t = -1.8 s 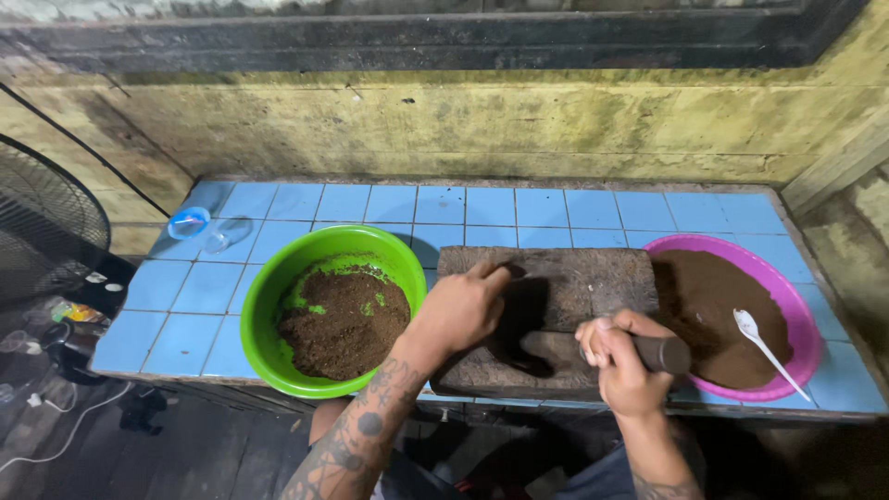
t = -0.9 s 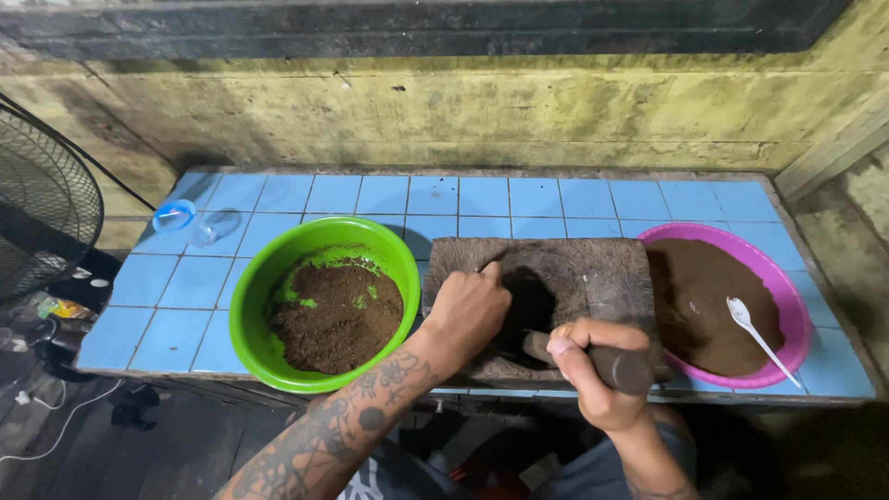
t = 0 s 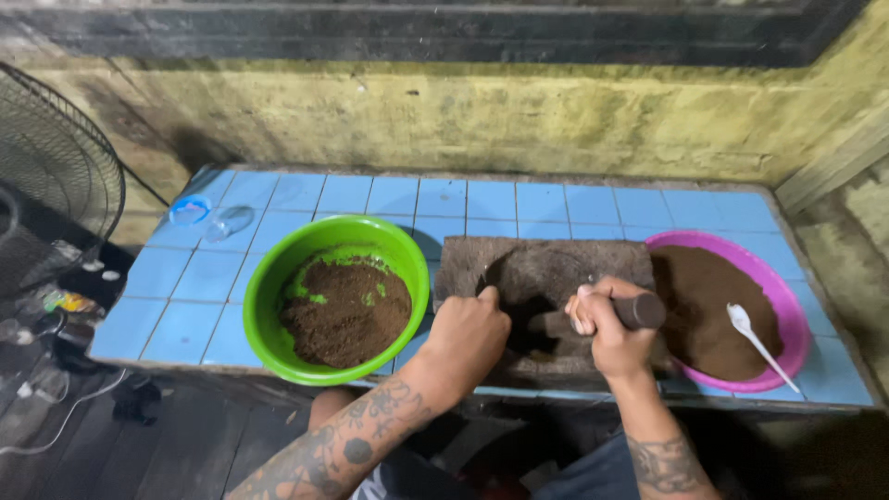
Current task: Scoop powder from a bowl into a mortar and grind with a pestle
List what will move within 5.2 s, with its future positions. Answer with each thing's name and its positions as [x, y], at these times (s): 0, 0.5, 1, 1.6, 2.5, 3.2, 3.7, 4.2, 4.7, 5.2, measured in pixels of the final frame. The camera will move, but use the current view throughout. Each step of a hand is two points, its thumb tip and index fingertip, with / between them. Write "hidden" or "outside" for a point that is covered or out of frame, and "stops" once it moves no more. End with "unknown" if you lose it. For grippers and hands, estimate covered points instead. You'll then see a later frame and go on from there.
wooden pestle: [606, 317] [604, 312] [594, 335] [597, 345] [604, 341] [566, 351] [582, 360] [593, 351] [577, 346] [591, 329]
metal spoon: [483, 279] [490, 272] [529, 245] [526, 250] [521, 261] [504, 207] [486, 212] stops
left hand: [490, 329]/[488, 331] [475, 310]/[477, 308] [499, 266]/[521, 250] [504, 264]/[509, 257] [508, 276]/[497, 276] [485, 252]/[501, 228] [491, 269]/[492, 234] [499, 268]/[490, 246] stops
right hand: [580, 286]/[588, 327] [587, 281]/[595, 318] [579, 310]/[585, 348] [587, 323]/[590, 358] [589, 317]/[602, 359] [539, 333]/[560, 367] [563, 345]/[575, 380] [574, 330]/[590, 374] [562, 326]/[574, 364] [585, 316]/[583, 341]

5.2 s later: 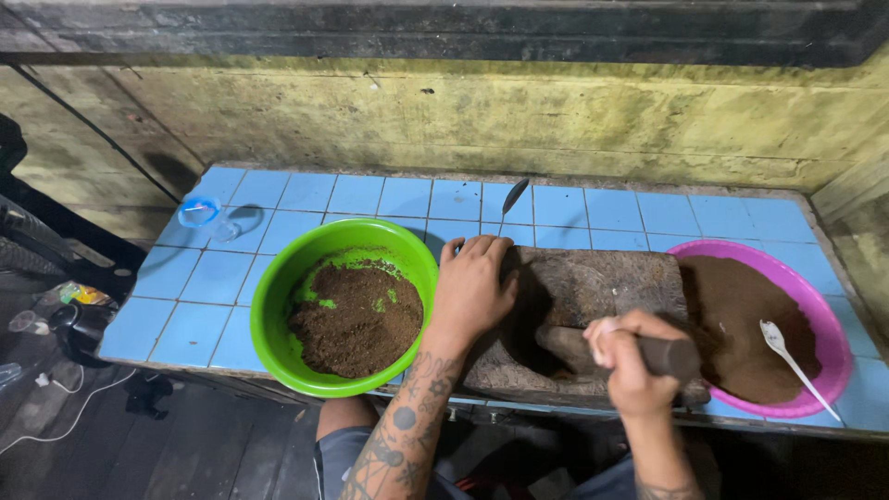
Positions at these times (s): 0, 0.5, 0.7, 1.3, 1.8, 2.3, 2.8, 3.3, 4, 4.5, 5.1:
wooden pestle: [617, 350] [597, 362] [615, 354] [608, 366] [622, 364] [600, 366] [623, 368] [630, 390] [587, 381] [612, 390] [629, 386]
right hand: [610, 335]/[607, 363] [571, 336]/[589, 382] [599, 326]/[609, 369] [584, 340]/[604, 385] [609, 336]/[614, 379] [582, 340]/[594, 384] [608, 341]/[610, 381] [612, 365]/[627, 415] [553, 361]/[571, 399] [592, 364]/[605, 412] [608, 359]/[627, 406]

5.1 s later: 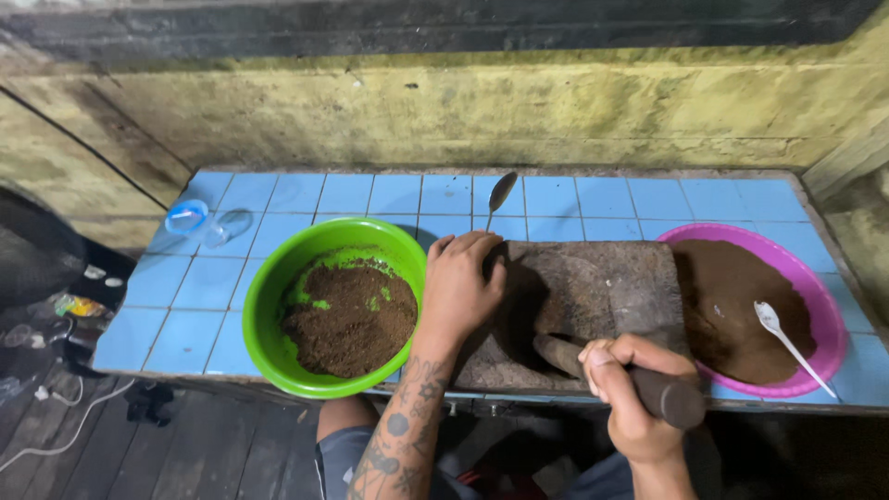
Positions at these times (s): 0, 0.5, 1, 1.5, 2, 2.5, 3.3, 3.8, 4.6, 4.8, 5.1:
wooden pestle: [618, 376] [595, 360] [604, 364] [617, 355] [613, 356] [614, 357] [597, 374] [603, 364] [606, 357] [606, 368] [608, 354]
right hand: [597, 350]/[617, 397] [565, 333]/[584, 380] [577, 344]/[594, 386] [607, 324]/[614, 365] [602, 327]/[606, 367] [605, 340]/[610, 373] [577, 352]/[591, 397] [587, 337]/[598, 380] [571, 324]/[585, 371] [584, 339]/[597, 384] [591, 323]/[597, 367]

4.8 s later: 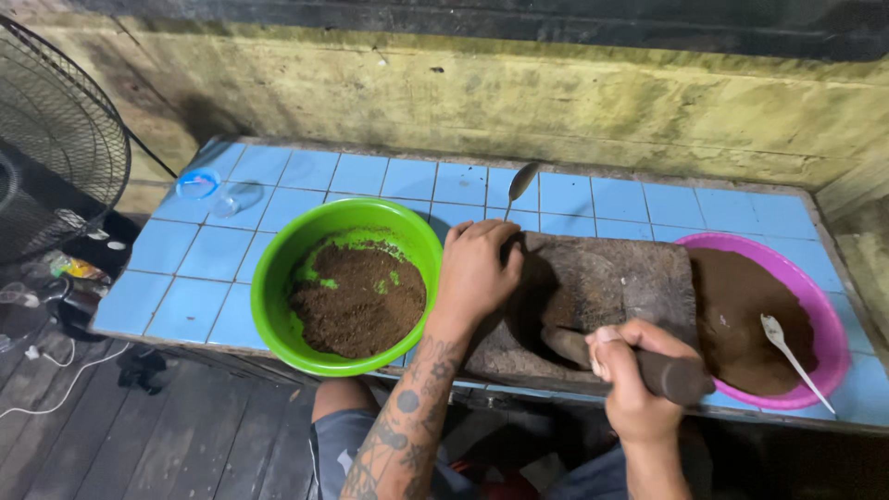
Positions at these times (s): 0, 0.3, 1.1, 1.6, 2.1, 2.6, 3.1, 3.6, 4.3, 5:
wooden pestle: [625, 362] [626, 350] [637, 357] [657, 350] [675, 335] [643, 329] [629, 325] [653, 362] [643, 363] [641, 387]
right hand: [605, 333]/[615, 379] [611, 318]/[615, 362] [611, 327]/[625, 375] [642, 323]/[640, 357] [665, 302]/[667, 338] [623, 289]/[620, 332] [596, 300]/[612, 338] [641, 349]/[653, 376] [636, 340]/[645, 383] [628, 361]/[624, 406]

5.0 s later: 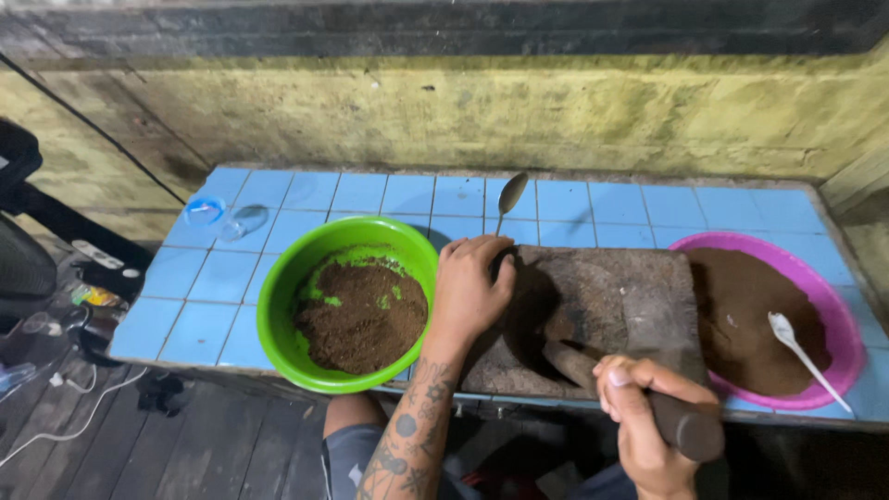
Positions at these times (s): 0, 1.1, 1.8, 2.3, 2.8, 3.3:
wooden pestle: [631, 396] [612, 383] [642, 384] [626, 386] [616, 375] [607, 372]
right hand: [616, 370]/[616, 416] [583, 351]/[603, 402] [620, 353]/[625, 407] [599, 360]/[622, 407] [593, 347]/[608, 394] [585, 342]/[595, 389]

